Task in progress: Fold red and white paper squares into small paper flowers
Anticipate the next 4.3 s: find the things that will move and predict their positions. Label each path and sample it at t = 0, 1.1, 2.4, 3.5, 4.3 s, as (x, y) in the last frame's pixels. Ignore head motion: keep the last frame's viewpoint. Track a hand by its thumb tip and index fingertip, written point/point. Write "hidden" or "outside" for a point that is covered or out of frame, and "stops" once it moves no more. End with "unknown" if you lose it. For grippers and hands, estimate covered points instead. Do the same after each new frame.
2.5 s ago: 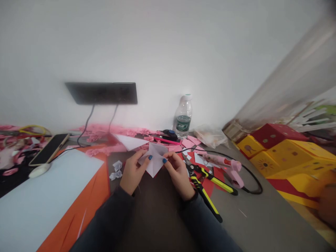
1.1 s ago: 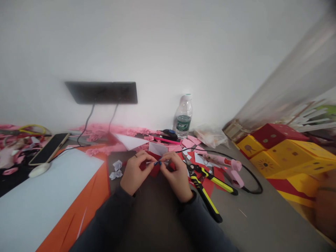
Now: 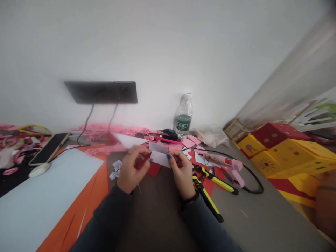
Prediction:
left hand: (147, 158)/(149, 154) (152, 158)/(152, 157) (149, 160)/(151, 160) (144, 157)/(148, 154) (154, 162)/(158, 153)
right hand: (170, 154)/(169, 155) (163, 158)/(162, 159) (166, 160)/(166, 160) (171, 153)/(170, 157) (163, 159)/(165, 147)

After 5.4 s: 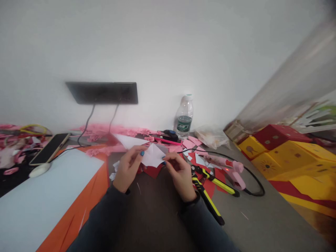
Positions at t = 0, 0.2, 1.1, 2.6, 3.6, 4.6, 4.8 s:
white origami paper: (153, 156) (158, 153) (159, 156) (158, 157) (156, 162) stops
left hand: (143, 153)/(147, 150) (152, 163)/(152, 158) (150, 164)/(159, 164) (157, 160)/(153, 158) (161, 162)/(159, 162) (162, 166)/(159, 164) (160, 163)/(160, 163)
right hand: (165, 160)/(164, 160) (169, 157)/(169, 157) (165, 158)/(164, 158) (158, 162)/(161, 164) (162, 160)/(163, 163) stops

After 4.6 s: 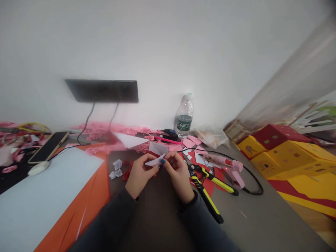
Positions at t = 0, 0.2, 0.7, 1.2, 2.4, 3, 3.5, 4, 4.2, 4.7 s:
left hand: (162, 165)/(159, 163) (160, 162)/(160, 162) (160, 161)/(162, 161) (161, 160)/(162, 160) (155, 157)/(155, 157) (157, 159)/(156, 164) (162, 162)/(159, 166) (155, 156)/(152, 162) stops
right hand: (162, 159)/(166, 160) (162, 159)/(166, 158) (165, 158)/(166, 159) (167, 159)/(162, 153) (158, 163)/(159, 165) (161, 159)/(161, 164) (164, 159)/(163, 165) (164, 161)/(161, 161) (163, 163)/(156, 164) (160, 164)/(156, 165)

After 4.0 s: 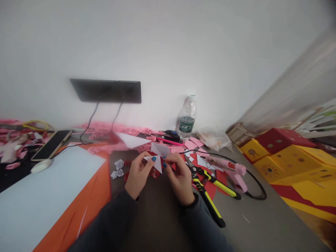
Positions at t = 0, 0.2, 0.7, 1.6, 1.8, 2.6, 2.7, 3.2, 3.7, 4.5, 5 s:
white origami paper: (155, 162) (155, 163) (155, 162) (160, 161) (161, 163) (161, 159) (161, 159) (161, 160) (160, 159) (159, 164) (161, 162)
left hand: (157, 157)/(154, 163) (156, 156)/(155, 162) (158, 158)/(156, 163) (164, 163)/(162, 162) (162, 161)/(162, 161) (167, 168)/(163, 161) (165, 166)/(161, 162) (165, 165)/(163, 162) (164, 166)/(159, 157) (165, 167)/(161, 168) (166, 165)/(163, 166)
right hand: (166, 162)/(163, 162) (165, 164)/(159, 165) (162, 165)/(158, 166) (165, 161)/(168, 165) (166, 160)/(167, 161) (167, 159)/(169, 167) (167, 159)/(168, 167) (166, 162)/(168, 170) (166, 161)/(167, 168) (164, 161)/(162, 162) (163, 162)/(163, 160)

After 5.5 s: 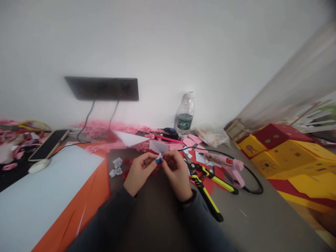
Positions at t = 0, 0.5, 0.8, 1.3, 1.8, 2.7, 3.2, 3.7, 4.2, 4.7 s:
left hand: (162, 161)/(161, 160) (161, 159)/(158, 156) (159, 158)/(157, 151) (160, 159)/(159, 154) (161, 159)/(160, 156) (163, 162)/(162, 155) (158, 156)/(157, 151) (159, 158)/(156, 156) (159, 158)/(154, 159) (160, 159)/(157, 159)
right hand: (163, 160)/(162, 156) (165, 161)/(162, 156) (164, 159)/(162, 155) (163, 159)/(163, 158) (166, 160)/(164, 157) (166, 159)/(162, 158) (163, 160)/(156, 156) (168, 158)/(166, 151) (161, 160)/(161, 161) (161, 159)/(162, 164)

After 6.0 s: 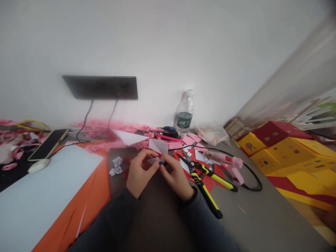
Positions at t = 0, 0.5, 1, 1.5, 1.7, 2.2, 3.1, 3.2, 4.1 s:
left hand: (160, 160)/(158, 157) (157, 158)/(160, 154) (156, 158)/(162, 150) (153, 159)/(158, 153) (154, 158)/(158, 155) (152, 161)/(154, 159) (158, 156)/(157, 157) (158, 156)/(157, 157) (158, 160)/(154, 156)
right hand: (158, 162)/(162, 170) (161, 159)/(165, 166) (163, 158)/(164, 165) (159, 160)/(162, 166) (159, 161)/(163, 167) (158, 161)/(160, 165) (162, 157)/(162, 161) (162, 157)/(162, 162) (162, 156)/(164, 164)

